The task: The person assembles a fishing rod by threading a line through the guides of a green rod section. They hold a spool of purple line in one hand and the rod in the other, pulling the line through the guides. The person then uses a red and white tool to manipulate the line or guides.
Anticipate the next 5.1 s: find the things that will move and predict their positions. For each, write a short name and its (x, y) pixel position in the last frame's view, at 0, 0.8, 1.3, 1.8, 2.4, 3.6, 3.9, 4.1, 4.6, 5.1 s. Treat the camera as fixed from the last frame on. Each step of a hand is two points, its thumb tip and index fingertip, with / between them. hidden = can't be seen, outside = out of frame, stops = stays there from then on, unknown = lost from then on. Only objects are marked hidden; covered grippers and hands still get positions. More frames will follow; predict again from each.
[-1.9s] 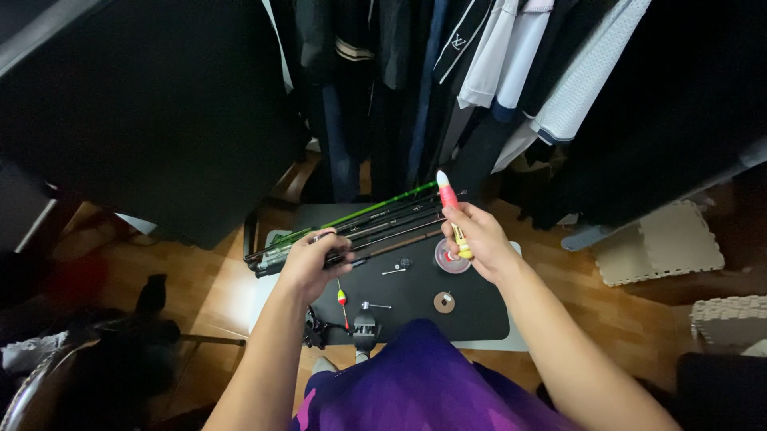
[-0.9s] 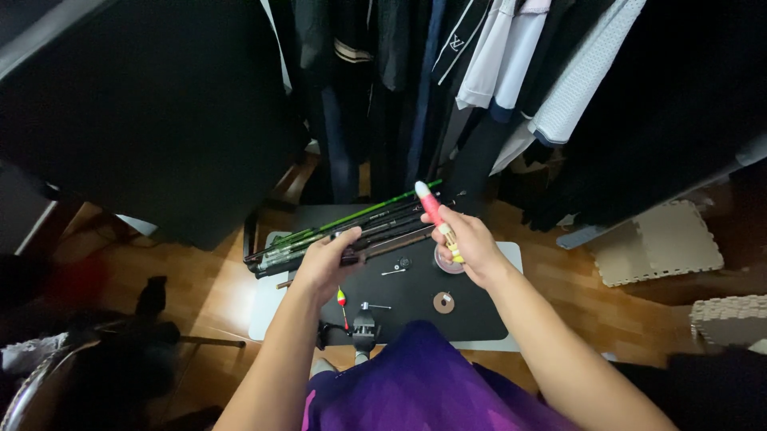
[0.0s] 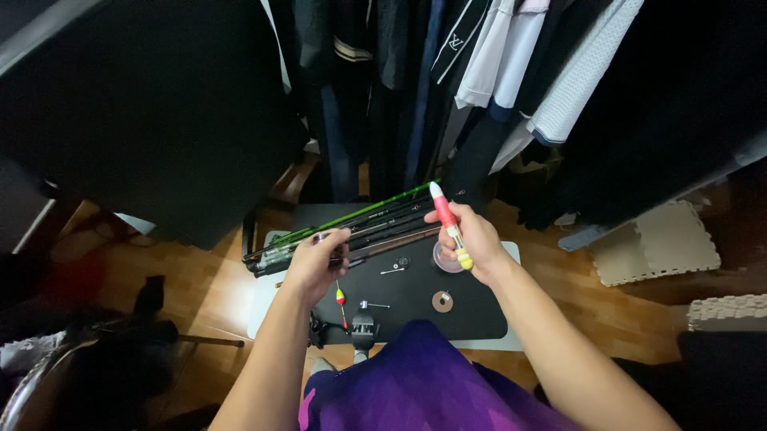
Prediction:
purple fishing reel spool: (334, 254) (332, 251) (331, 253) (335, 259) (319, 257) (319, 259) (325, 258) (326, 256) (322, 256) (331, 256)
red, white and yellow pen-shaped tool: (451, 225) (463, 224) (465, 222) (464, 223) (468, 234) (477, 238) (472, 232) (477, 229) (484, 227) (488, 229)
left hand: (345, 233)/(342, 241) (328, 232)/(339, 238) (323, 230)/(333, 238) (348, 244)/(347, 242) (319, 235)/(326, 235) (313, 230)/(333, 245) (332, 236)/(336, 247) (339, 239)/(338, 240) (340, 246)/(334, 239) (330, 239)/(337, 246)
right hand: (453, 205)/(430, 221) (452, 206)/(448, 215) (461, 197)/(445, 212) (458, 204)/(453, 209) (456, 218)/(454, 222) (467, 212)/(447, 227) (467, 206)/(451, 223) (464, 205)/(461, 220) (469, 211)/(470, 219) (487, 206)/(465, 218)

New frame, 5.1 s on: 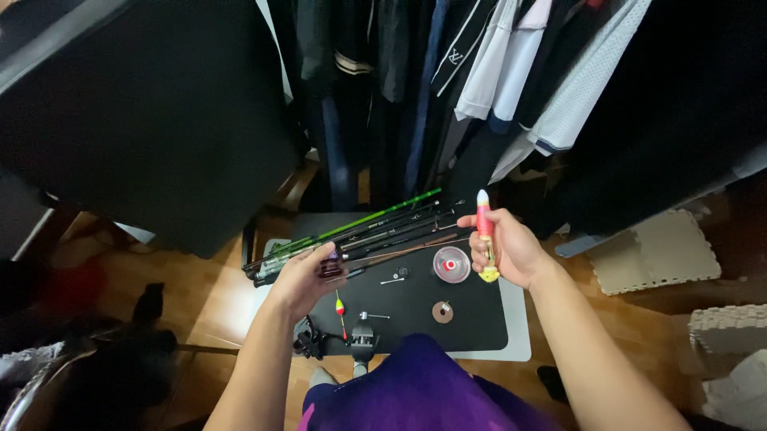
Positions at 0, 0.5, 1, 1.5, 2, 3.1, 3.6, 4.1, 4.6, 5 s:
red, white and yellow pen-shaped tool: (487, 236) (481, 237) (472, 229) (475, 235) (474, 237) (472, 232) (462, 233) (457, 236) stops
left hand: (328, 246)/(335, 253) (333, 244)/(330, 252) (339, 257)/(337, 256) (336, 253)/(333, 248) (333, 253)/(327, 255) (311, 242)/(323, 245) (333, 248)/(336, 255) (333, 256)/(335, 253) (326, 246)/(333, 255) (328, 260)/(337, 264)
right hand: (485, 213)/(464, 224) (464, 222)/(454, 229) (468, 208)/(453, 221) (471, 216)/(451, 225) (463, 218)/(458, 227) (458, 219)/(455, 221) (463, 211)/(447, 221) (451, 217)/(439, 225) (458, 215)/(441, 226) (454, 215)/(444, 229)

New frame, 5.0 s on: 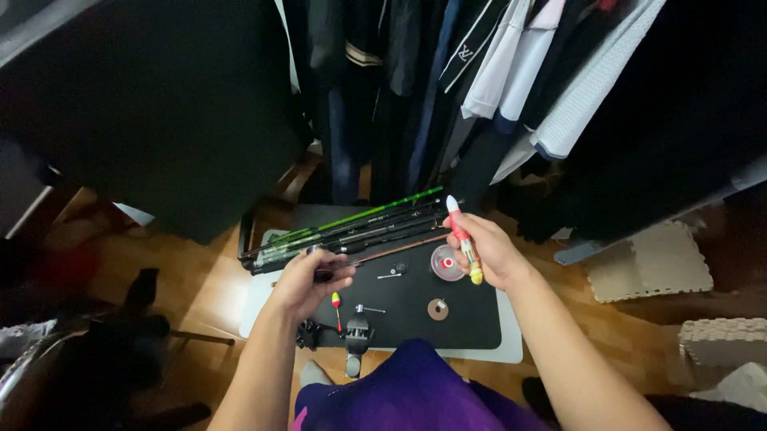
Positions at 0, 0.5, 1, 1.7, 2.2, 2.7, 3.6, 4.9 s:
purple fishing reel spool: (321, 267) (327, 263) (333, 262) (330, 265) (330, 261) (330, 261) (349, 263) (354, 265)
red, white and yellow pen-shaped tool: (464, 239) (464, 239) (461, 237) (461, 242) (475, 238) (470, 239) (461, 244) (448, 245)
left hand: (329, 252)/(338, 257) (329, 243)/(337, 247) (329, 243)/(342, 247) (331, 247)/(335, 254) (325, 240)/(336, 251) (323, 239)/(340, 247) (353, 241)/(357, 251) (357, 242)/(365, 252)
right hand: (459, 214)/(448, 227) (457, 215)/(449, 228) (457, 213)/(438, 224) (460, 218)/(443, 228) (463, 209)/(450, 227) (455, 215)/(454, 233) (460, 214)/(445, 234) (439, 220)/(429, 237)

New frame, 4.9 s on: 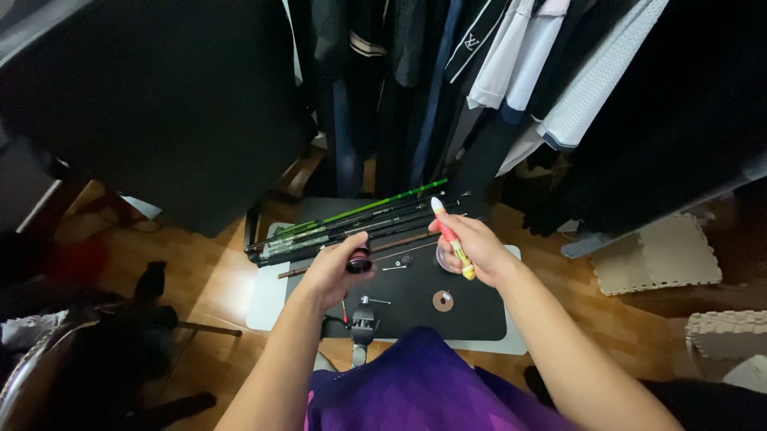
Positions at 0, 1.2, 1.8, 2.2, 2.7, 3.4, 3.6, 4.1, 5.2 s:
red, white and yellow pen-shaped tool: (453, 238) (440, 247) (443, 251) (446, 247) (449, 245) (443, 248) (440, 250) (440, 251) (426, 257)
left hand: (362, 236)/(369, 245) (361, 235)/(373, 244) (375, 244)/(366, 232) (371, 242)/(372, 247) (352, 234)/(366, 240) (375, 238)/(368, 236) (363, 232)/(372, 245) (373, 236)/(377, 240) (364, 230)/(371, 242)
right hand: (443, 213)/(434, 230) (441, 219)/(419, 239) (427, 231)/(430, 240) (439, 217)/(430, 238) (447, 214)/(428, 237) (436, 218)/(422, 242) (432, 220)/(420, 244) (430, 221)/(420, 246) (419, 229)/(414, 249)

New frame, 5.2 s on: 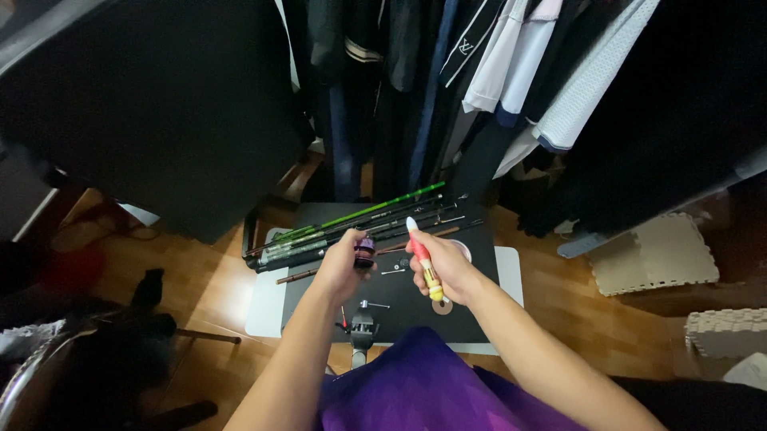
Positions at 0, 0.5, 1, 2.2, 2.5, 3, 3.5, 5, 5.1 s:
purple fishing reel spool: (363, 251) (360, 256) (363, 257) (369, 255) (361, 254) (365, 258) (365, 260) (375, 252) (378, 251)
left hand: (362, 233)/(369, 245) (372, 243)/(370, 240) (377, 245)/(376, 239) (373, 232)/(374, 233) (376, 246)/(372, 233) (375, 242)/(375, 235) (370, 238)/(375, 247) (374, 231)/(385, 234) (379, 229)/(389, 236)

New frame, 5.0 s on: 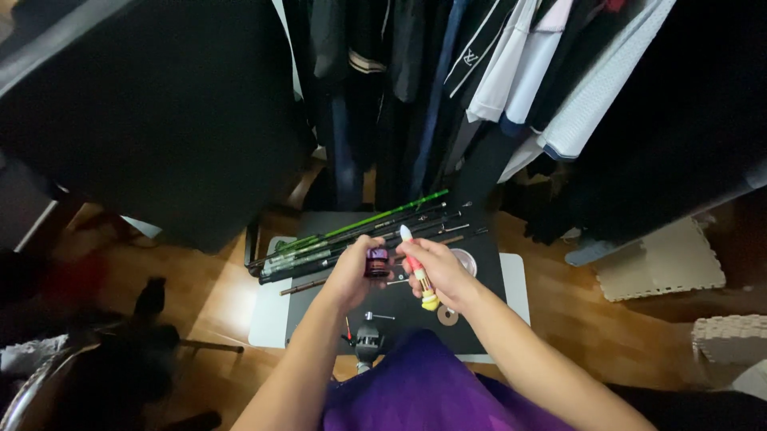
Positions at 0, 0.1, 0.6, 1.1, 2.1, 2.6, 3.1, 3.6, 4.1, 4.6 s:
purple fishing reel spool: (376, 262) (379, 261) (374, 261) (374, 262) (372, 263) (376, 266) (375, 270) (366, 266) (358, 263) (346, 266)
red, white and yellow pen-shaped tool: (418, 268) (418, 266) (415, 266) (412, 270) (412, 269) (415, 266) (415, 267) (422, 267) (430, 267) (443, 261)
left hand: (375, 241)/(386, 244) (379, 239)/(390, 245) (391, 248)/(390, 245) (386, 251)/(394, 255) (385, 251)/(387, 258) (387, 258)/(387, 252) (385, 251)/(385, 253) (367, 247)/(373, 244) (373, 257)/(370, 248) (352, 250)/(355, 246)
right hand: (407, 244)/(399, 253) (408, 243)/(400, 253) (409, 241)/(401, 258) (402, 247)/(397, 256) (405, 246)/(395, 262) (403, 248)/(399, 258) (406, 247)/(402, 258) (406, 253)/(404, 262) (413, 257)/(414, 260) (430, 246)/(429, 248)

